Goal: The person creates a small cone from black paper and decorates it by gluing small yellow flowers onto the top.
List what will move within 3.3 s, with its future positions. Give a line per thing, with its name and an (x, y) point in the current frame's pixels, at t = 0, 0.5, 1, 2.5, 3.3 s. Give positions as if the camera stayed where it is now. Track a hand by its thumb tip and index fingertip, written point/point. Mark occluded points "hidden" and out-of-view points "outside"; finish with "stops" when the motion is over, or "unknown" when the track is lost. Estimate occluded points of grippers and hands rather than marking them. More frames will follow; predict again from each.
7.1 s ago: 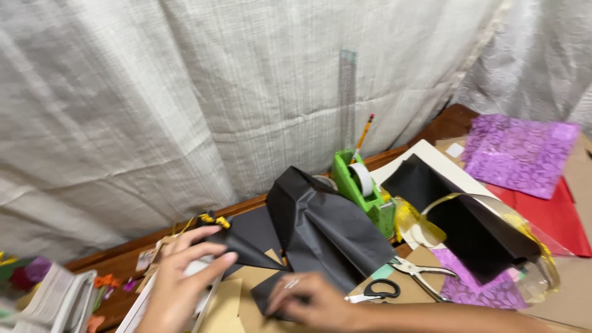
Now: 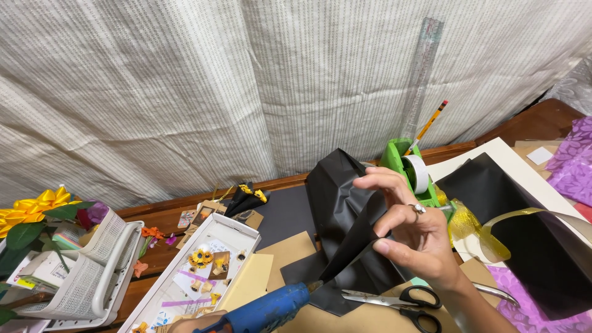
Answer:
black paper cone: (356, 239) (362, 223) (364, 221) (380, 215) (379, 209)
blue hot glue gun: hidden hidden (223, 289) (263, 312) (123, 253)
right hand: (376, 244)/(378, 245) (381, 223)/(383, 226) (384, 221)/(384, 225) (401, 217)/(401, 220) (401, 212)/(402, 212)

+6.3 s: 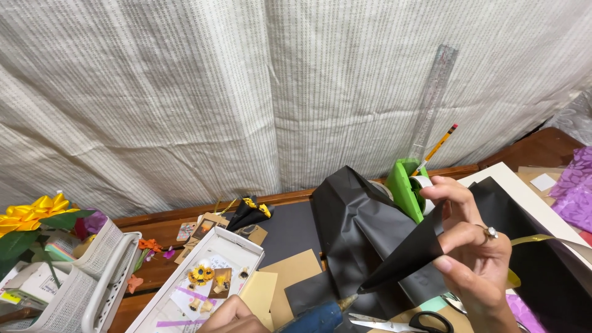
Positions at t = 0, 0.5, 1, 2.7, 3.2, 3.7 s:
black paper cone: (409, 253) (402, 254) (399, 252) (394, 251) (398, 249) (405, 242)
right hand: (438, 259)/(434, 259) (429, 261)/(429, 262) (427, 260)/(423, 258) (415, 260)/(414, 259) (419, 259)/(417, 260) (431, 251)/(429, 250)

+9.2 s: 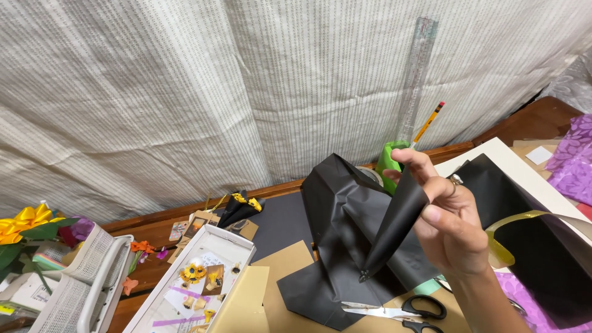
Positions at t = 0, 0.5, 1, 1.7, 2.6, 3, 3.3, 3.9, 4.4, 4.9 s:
black paper cone: (396, 222) (387, 225) (360, 235) (332, 285) (332, 244) (339, 239) (339, 236) (355, 243) (362, 249) (362, 255)
right hand: (427, 211)/(420, 213) (416, 215)/(409, 219) (384, 228)/(381, 231) (341, 302)/(344, 301) (373, 251)/(370, 236) (375, 228)/(368, 215) (375, 219)/(365, 213) (384, 222)/(376, 218) (381, 223)/(381, 223) (376, 225)/(375, 225)

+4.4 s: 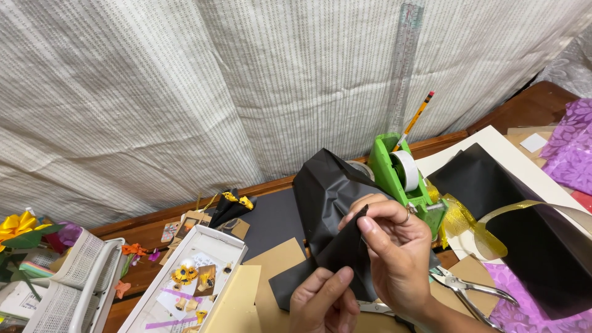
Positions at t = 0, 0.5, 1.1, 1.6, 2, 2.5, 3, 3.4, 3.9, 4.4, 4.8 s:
black paper cone: (346, 248) (343, 256) (344, 269) (344, 271) (341, 271) (335, 274) (335, 280) (336, 282) (335, 284) (339, 288) (335, 284)
left hand: (350, 270)/(346, 302) (303, 297)/(313, 305) (333, 250)/(335, 238) (341, 250)/(337, 229) (340, 249)/(337, 232) (327, 248)/(328, 239) (332, 254)/(332, 247) (335, 257)/(331, 250) (337, 259)/(333, 253) (339, 259)/(336, 253) (336, 255)/(335, 250)
right hand: (362, 221)/(361, 221) (357, 224)/(356, 223) (342, 234)/(341, 233) (344, 234)/(343, 235) (343, 234)/(343, 235) (338, 237)/(332, 237) (334, 240)/(334, 234) (353, 235)/(335, 228) (353, 235)/(334, 226) (354, 233)/(336, 228) (340, 234)/(338, 237)

